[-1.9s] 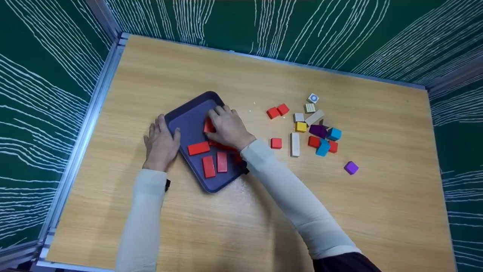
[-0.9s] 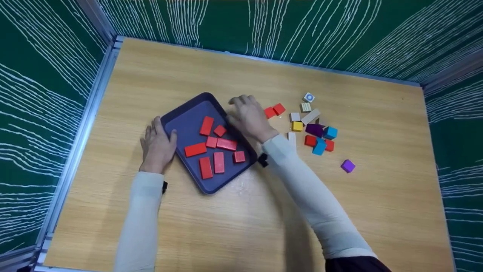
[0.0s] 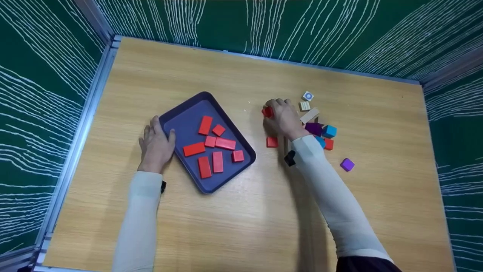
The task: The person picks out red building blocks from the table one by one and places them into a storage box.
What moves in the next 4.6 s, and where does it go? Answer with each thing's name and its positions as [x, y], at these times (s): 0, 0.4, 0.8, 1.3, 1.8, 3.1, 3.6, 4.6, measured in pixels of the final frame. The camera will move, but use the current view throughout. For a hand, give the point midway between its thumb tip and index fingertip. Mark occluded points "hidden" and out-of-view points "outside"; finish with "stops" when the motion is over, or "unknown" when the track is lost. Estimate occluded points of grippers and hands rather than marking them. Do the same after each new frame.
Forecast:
small red block: [267, 112] [267, 112] [264, 112] [232, 105] [194, 119] [190, 134] stops
right hand: [275, 110] [275, 111] [272, 109] [239, 102] [201, 115] [210, 120] [266, 103] [282, 105]

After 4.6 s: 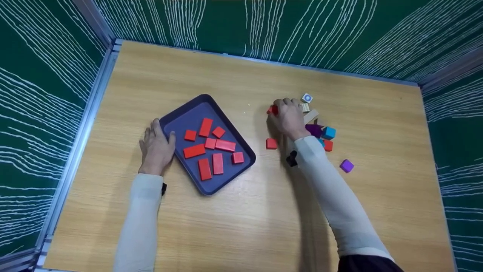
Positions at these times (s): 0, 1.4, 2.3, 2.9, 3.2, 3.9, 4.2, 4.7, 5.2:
small red block: [272, 110] [193, 123] stops
small red block: [328, 145] [328, 145] [328, 145] [328, 145] [328, 145] [330, 145] [326, 137] [267, 140] [230, 164]
right hand: [282, 107] [201, 119] [241, 112] [306, 128] [330, 137] [341, 143] [336, 136] [277, 139] [239, 162]

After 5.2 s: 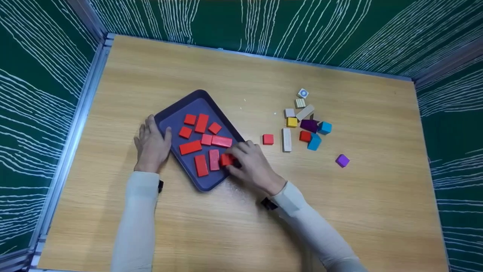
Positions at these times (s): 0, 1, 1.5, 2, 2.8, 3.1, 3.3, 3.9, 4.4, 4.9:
small red block: [268, 139] [268, 139] [268, 139] [268, 139] [259, 142] [245, 150] [230, 160] [211, 175] stops
right hand: [236, 157] [233, 158] [264, 141] [280, 137] [270, 141] [254, 149] [240, 159] [222, 174] [221, 176] [240, 159]

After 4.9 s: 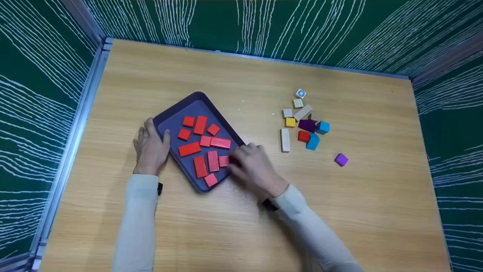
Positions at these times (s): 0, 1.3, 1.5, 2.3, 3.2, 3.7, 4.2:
small red block: [303, 136] [302, 135] [296, 129] [221, 107] [199, 110] stops
right hand: [239, 159] [310, 132] [304, 126] [228, 106] [210, 107] [230, 102] [291, 116]

